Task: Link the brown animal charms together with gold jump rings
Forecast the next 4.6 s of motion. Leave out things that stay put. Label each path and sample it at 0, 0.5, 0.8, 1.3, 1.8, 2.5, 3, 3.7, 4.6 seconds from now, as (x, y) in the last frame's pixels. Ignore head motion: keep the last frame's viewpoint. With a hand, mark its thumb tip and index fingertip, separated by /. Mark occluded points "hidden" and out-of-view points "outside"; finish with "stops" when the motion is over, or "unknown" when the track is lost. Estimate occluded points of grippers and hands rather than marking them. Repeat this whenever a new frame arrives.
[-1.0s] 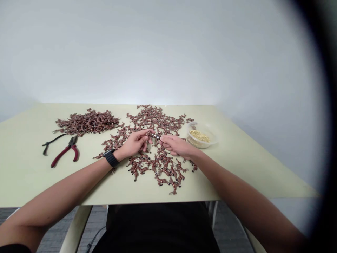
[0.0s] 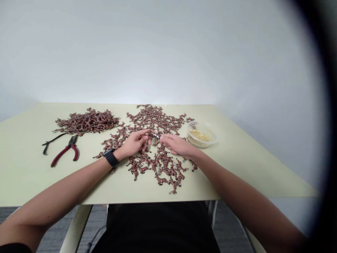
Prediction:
black-handled pliers: (160, 138) (163, 137) (164, 137) (163, 138) (161, 143) stops
brown animal charm: (150, 132) (150, 133) (150, 133) (149, 133) (149, 133) (153, 136) (154, 137) stops
left hand: (150, 137)/(155, 133) (150, 136)/(153, 135) (148, 135)/(152, 137) (148, 134)/(149, 141) (148, 134)/(151, 138) (152, 138)/(155, 142) (153, 139)/(155, 144) (155, 142)/(160, 142) (155, 142)/(158, 149)
right hand: (161, 137)/(163, 145) (161, 138)/(164, 142) (162, 140)/(163, 133) (162, 141)/(161, 133) (159, 146)/(163, 141) (161, 137)/(156, 135) (159, 139)/(154, 138) (157, 137)/(156, 138) (158, 138)/(158, 140)

